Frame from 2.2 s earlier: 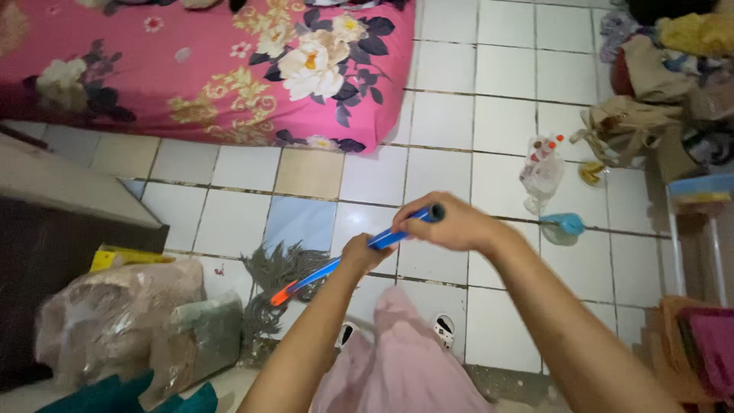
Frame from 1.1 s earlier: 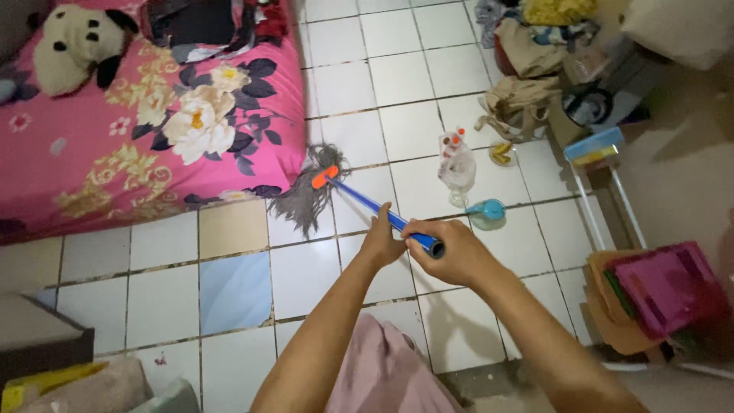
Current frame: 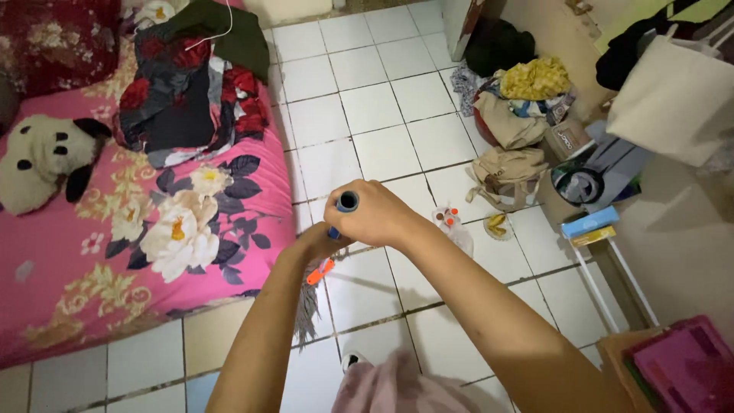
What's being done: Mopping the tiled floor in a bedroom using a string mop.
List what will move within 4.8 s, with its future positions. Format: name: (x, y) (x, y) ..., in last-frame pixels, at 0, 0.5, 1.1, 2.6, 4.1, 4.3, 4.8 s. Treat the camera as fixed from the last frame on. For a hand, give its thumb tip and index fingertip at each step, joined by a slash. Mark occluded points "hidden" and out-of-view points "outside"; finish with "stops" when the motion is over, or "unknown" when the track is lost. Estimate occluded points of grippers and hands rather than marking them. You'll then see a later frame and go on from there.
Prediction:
string mop with blue handle: (321, 268) (304, 291) (311, 217) (499, 319) outside outside outside
left hand: (354, 241)/(345, 242) (318, 238)/(309, 245) (294, 182)/(292, 183) (436, 270)/(435, 285) (376, 322)/(373, 332) (412, 356)/(413, 367) (518, 381)/(526, 388)
right hand: (332, 214)/(333, 221) (272, 198)/(289, 205) (211, 140)/(229, 147) (464, 265)/(466, 272) (407, 337)/(405, 344) (449, 372)/(451, 380) (567, 407)/outside

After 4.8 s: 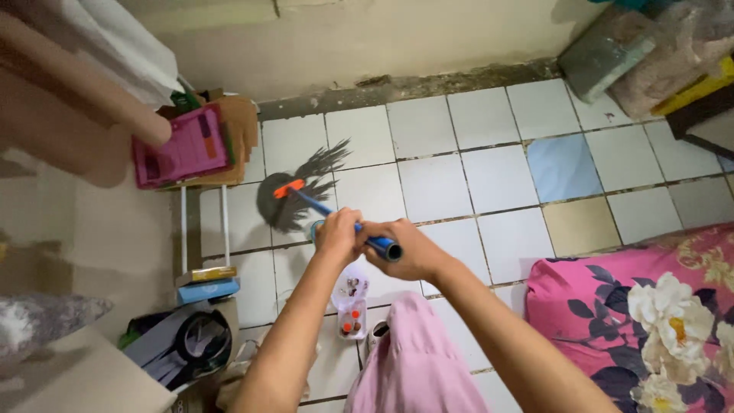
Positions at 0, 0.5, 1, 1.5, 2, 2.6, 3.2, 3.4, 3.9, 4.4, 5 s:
string mop with blue handle: (292, 190) (252, 225) (418, 210) (584, 338) (595, 338) (509, 180) (563, 374) outside outside outside outside
left hand: (368, 231)/(359, 225) (361, 248)/(345, 226) (492, 263)/(487, 245) (644, 362)/(629, 347) (655, 375)/(648, 366) (500, 325)/(500, 281) outside/(535, 370) outside outside outside outside
right hand: (368, 254)/(360, 246) (361, 264)/(356, 259) (533, 289)/(529, 282) outside outside (533, 306)/(534, 284) outside outside outside outside outside

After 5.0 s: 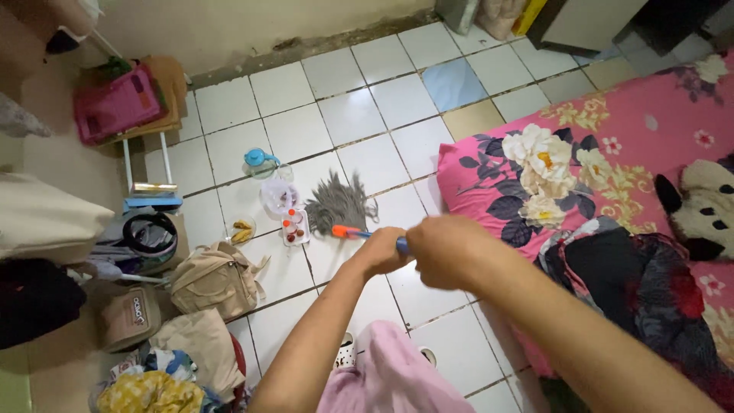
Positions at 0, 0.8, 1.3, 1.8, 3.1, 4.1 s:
string mop with blue handle: (349, 232) (381, 154) (372, 227) (339, 135) (346, 168) (350, 82)
left hand: (411, 252)/(404, 250) (454, 189)/(456, 177) (419, 277)/(415, 274) (357, 261)/(343, 232) (381, 222)/(385, 193) (369, 179)/(360, 150)
right hand: (432, 264)/(431, 261) (505, 189)/(530, 202) (433, 291)/(434, 292) (384, 201)/(387, 200) (383, 211)/(383, 214) (410, 137)/(411, 137)

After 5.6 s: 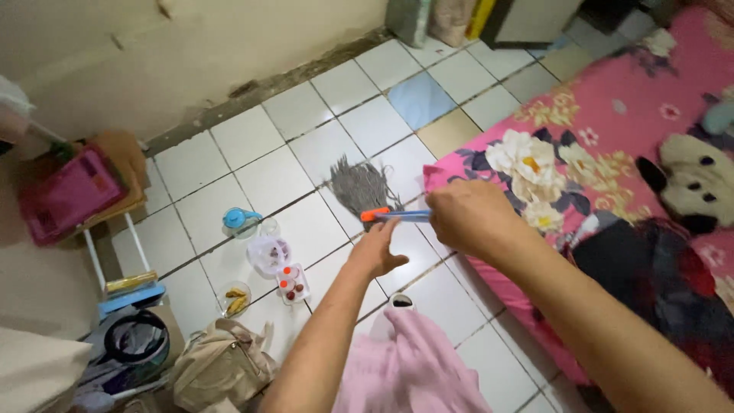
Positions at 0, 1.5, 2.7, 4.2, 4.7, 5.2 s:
string mop with blue handle: (378, 216) (498, 271) outside outside outside outside
left hand: (405, 260)/(395, 220) (566, 320)/(563, 315) (377, 385)/(368, 384) outside outside outside
right hand: (440, 219)/(446, 218) (659, 358)/(653, 371) outside outside outside outside

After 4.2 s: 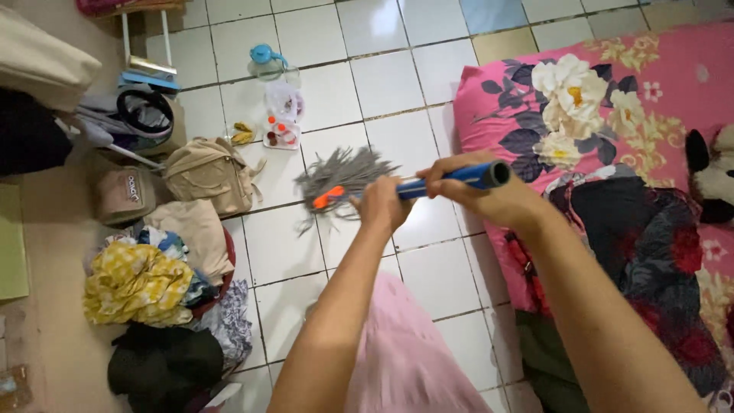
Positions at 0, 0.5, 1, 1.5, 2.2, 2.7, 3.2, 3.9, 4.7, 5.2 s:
string mop with blue handle: (333, 198) (216, 258) (289, 254) (561, 259) (427, 300) (213, 373) (252, 358) outside outside (192, 408)
left hand: (417, 195)/(406, 195) (317, 253)/(302, 252) (400, 268)/(379, 255) (610, 331)/(609, 306) (504, 311)/(492, 302) (316, 338)/(306, 331) (395, 379)/(361, 341) outside outside outside/(305, 397)
right hand: (436, 190)/(432, 195) (301, 267)/(305, 270) (410, 286)/(404, 295) (693, 382)/(679, 373) (538, 359)/(532, 348) outside/(276, 410) outside outside outside outside

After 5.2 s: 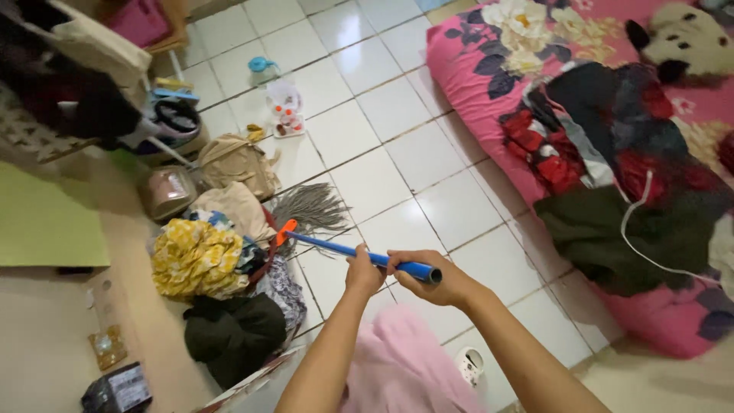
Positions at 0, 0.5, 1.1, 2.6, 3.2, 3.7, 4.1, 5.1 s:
string mop with blue handle: (289, 234) (468, 206) (597, 245) (436, 305) (651, 361) (515, 342) (494, 292) (496, 191)
left hand: (387, 268)/(369, 250) (544, 290)/(519, 251) (656, 334)/(650, 314) (487, 346)/(476, 329) outside outside (572, 372)/(563, 350) (503, 322)/(491, 293)
right hand: (398, 278)/(392, 274) (604, 321)/(598, 311) (696, 357)/(689, 346) outside/(525, 412) outside outside outside/(616, 412) (559, 309)/(556, 284)

